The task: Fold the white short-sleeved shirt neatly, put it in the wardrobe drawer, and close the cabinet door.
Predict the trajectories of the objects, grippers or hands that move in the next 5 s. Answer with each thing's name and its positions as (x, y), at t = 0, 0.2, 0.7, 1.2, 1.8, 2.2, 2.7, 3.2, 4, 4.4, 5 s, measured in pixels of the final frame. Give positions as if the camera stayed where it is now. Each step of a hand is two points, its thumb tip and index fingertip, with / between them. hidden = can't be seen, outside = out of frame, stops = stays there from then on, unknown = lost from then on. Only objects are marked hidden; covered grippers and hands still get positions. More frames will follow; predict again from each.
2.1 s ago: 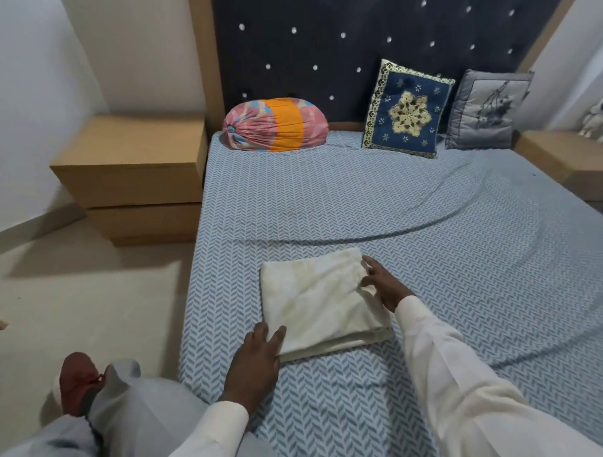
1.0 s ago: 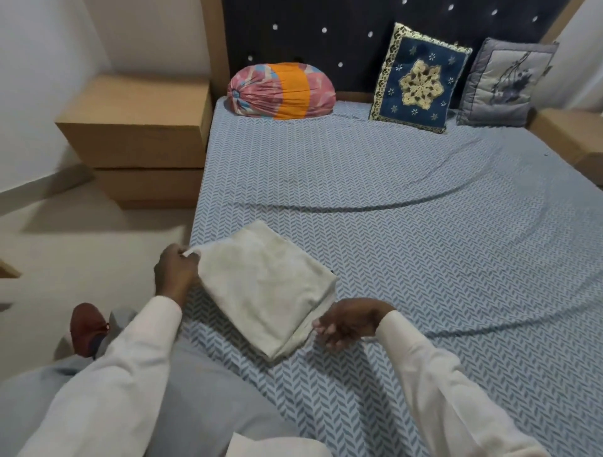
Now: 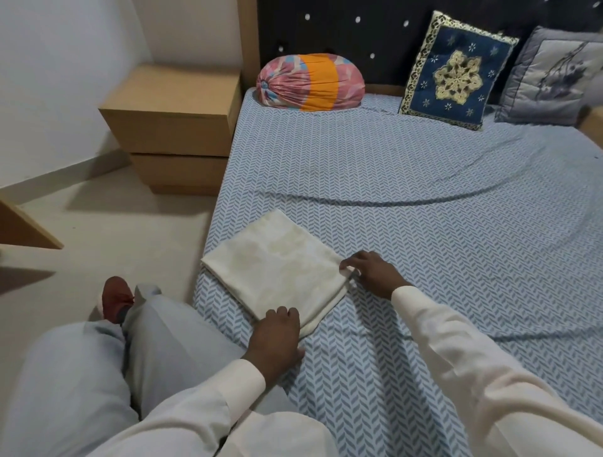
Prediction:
white short-sleeved shirt: (277, 268) (277, 267) (299, 259) (308, 268) (307, 275) (307, 277) (308, 281) (308, 280) (307, 275) stops
left hand: (300, 342)/(290, 318) (286, 331)/(291, 315) (217, 242)/(222, 224) (267, 208)/(263, 212) (267, 305)/(253, 309) (263, 306)/(248, 304) (266, 230)/(261, 223) (270, 220)/(271, 221) (269, 229)/(260, 237) (265, 257)/(251, 274) (259, 313)/(243, 318)
right hand: (360, 278)/(341, 268) (349, 272)/(338, 265) (380, 223)/(380, 214) (360, 211)/(364, 214) (348, 318)/(359, 319) (352, 282)/(363, 286) (349, 238)/(350, 237) (352, 232)/(348, 233) (345, 238)/(357, 239) (350, 254)/(358, 262) (351, 307)/(364, 316)

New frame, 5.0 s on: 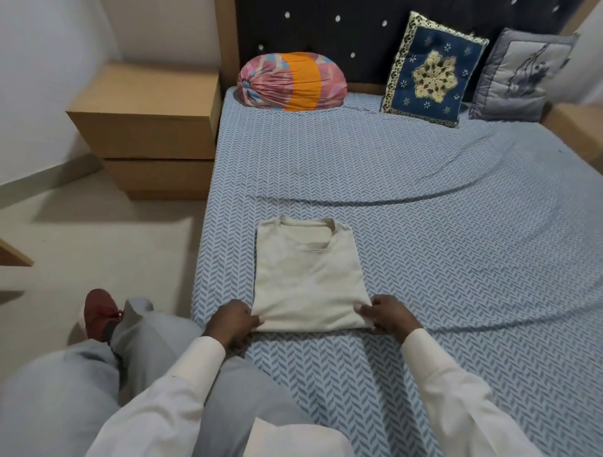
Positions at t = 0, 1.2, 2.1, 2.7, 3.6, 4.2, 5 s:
white short-sleeved shirt: (309, 277) (310, 278) (312, 278) (312, 277) (312, 279) (312, 279) (263, 263)
left hand: (261, 322)/(246, 329) (299, 281)/(279, 255) (299, 269)/(284, 218) (293, 260)/(283, 217) (270, 305)/(259, 305) (275, 264)/(272, 236) (220, 263)/(219, 215)
right hand: (353, 308)/(366, 316) (332, 278)/(326, 271) (324, 265)/(325, 242) (325, 264)/(327, 234) (348, 293)/(363, 299) (340, 259)/(348, 224) (294, 258)/(292, 213)

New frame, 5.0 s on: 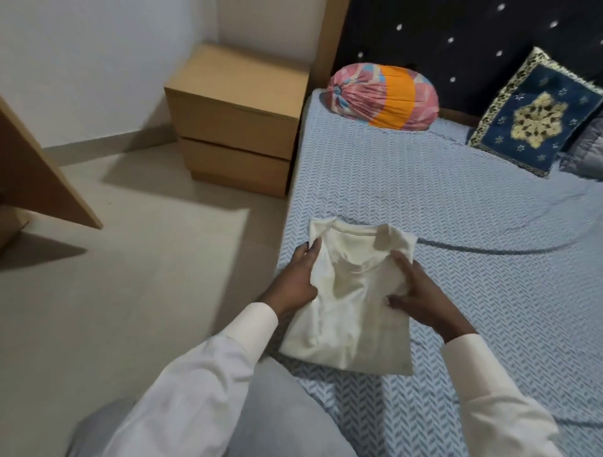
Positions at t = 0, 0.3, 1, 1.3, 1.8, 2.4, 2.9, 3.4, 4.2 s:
white short-sleeved shirt: (354, 300) (262, 247) hidden hidden hidden hidden hidden hidden hidden
left hand: (311, 289)/(317, 238) (223, 256)/(237, 186) unknown
right hand: (388, 301)/(392, 252) (333, 267)/(333, 210) outside unknown

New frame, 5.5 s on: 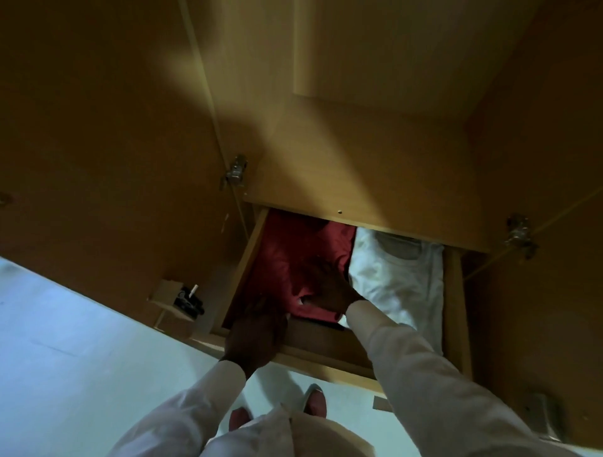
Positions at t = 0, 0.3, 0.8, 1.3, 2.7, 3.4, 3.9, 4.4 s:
wooden wardrobe drawer: (339, 306) (340, 299) (341, 294) (346, 274) (337, 239) stops
wooden wardrobe door with keyhole and sticker: (551, 330) (551, 330) (551, 330) (551, 330) (551, 330) outside outside (570, 201)
left hand: (286, 311)/(281, 314) (292, 293)/(289, 298) (309, 338)/(306, 344) (311, 297)/(311, 300) (351, 274)/(353, 273) (503, 417)/(504, 379) (486, 353)/(469, 304) (400, 253)/(393, 223)
right hand: (301, 300)/(303, 259) (350, 302)/(351, 285) (404, 372)/(399, 370) (400, 328)/(397, 327) (406, 322)/(401, 309) (531, 456)/(525, 417) (516, 362)/(520, 336) (430, 253)/(431, 254)

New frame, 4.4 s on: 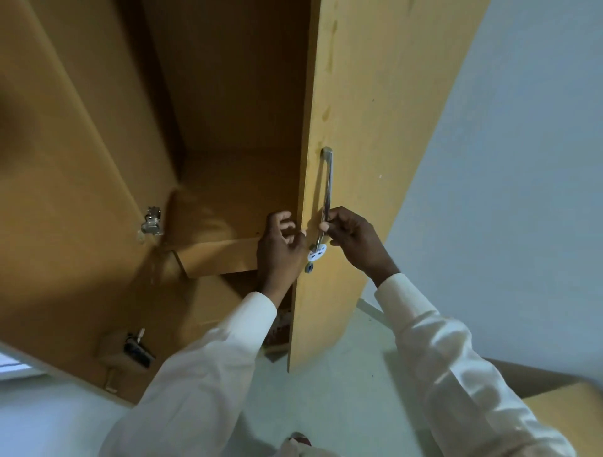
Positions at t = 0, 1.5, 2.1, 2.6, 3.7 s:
wooden wardrobe door with keyhole and sticker: (367, 160) (335, 165) (335, 165) (335, 165) (365, 142)
wooden wardrobe door with inner lock box: (71, 217) (33, 241) (105, 200) (180, 158) (188, 151)
left hand: (304, 232)/(292, 213) outside (31, 311)/(76, 301) (227, 230)/(240, 244) (264, 176)/(270, 193)
right hand: (323, 225)/(325, 226) (170, 338)/(164, 334) (80, 351)/(103, 323) (251, 238)/(257, 231) (299, 195)/(301, 196)

